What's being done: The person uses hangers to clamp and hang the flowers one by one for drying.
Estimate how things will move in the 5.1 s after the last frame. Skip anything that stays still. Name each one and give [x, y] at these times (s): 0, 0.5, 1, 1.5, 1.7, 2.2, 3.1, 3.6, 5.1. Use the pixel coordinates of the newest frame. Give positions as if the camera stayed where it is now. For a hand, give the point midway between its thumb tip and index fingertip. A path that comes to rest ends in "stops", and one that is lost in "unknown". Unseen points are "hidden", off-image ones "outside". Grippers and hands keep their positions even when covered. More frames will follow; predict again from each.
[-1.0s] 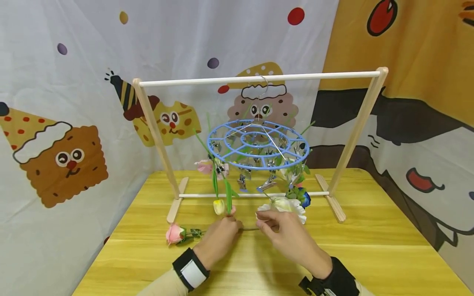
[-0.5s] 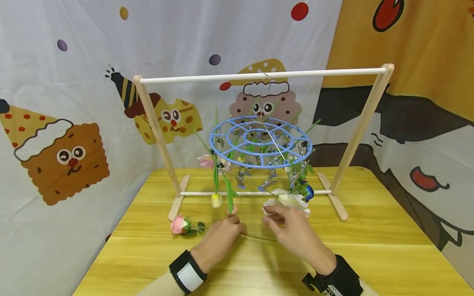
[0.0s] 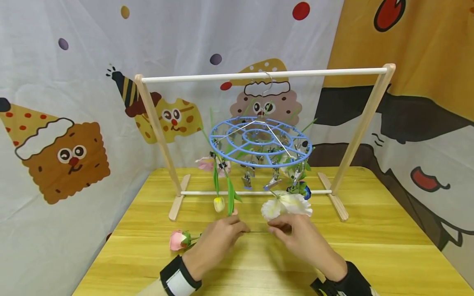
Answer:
pink artificial rose with long stem: [211, 235] [219, 235] [221, 233] [219, 220] [218, 215] [212, 207] [222, 195] [236, 195] [253, 201]
left hand: [249, 234] [249, 235] [243, 236] [226, 225] [220, 220] [218, 210] [226, 197] [241, 198] [259, 198]
right hand: [270, 230] [279, 235] [283, 232] [283, 216] [284, 213] [288, 211] [295, 203] [278, 191] [270, 181]

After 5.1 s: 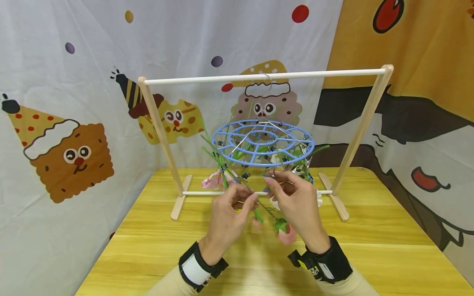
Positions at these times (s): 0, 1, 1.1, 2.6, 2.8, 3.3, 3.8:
pink artificial rose with long stem: [253, 200] [251, 189] [251, 188] [250, 184] [250, 184] [249, 190] [251, 188]
right hand: [269, 180] [276, 177] [275, 177] [276, 177] [278, 179] [283, 183] [289, 187]

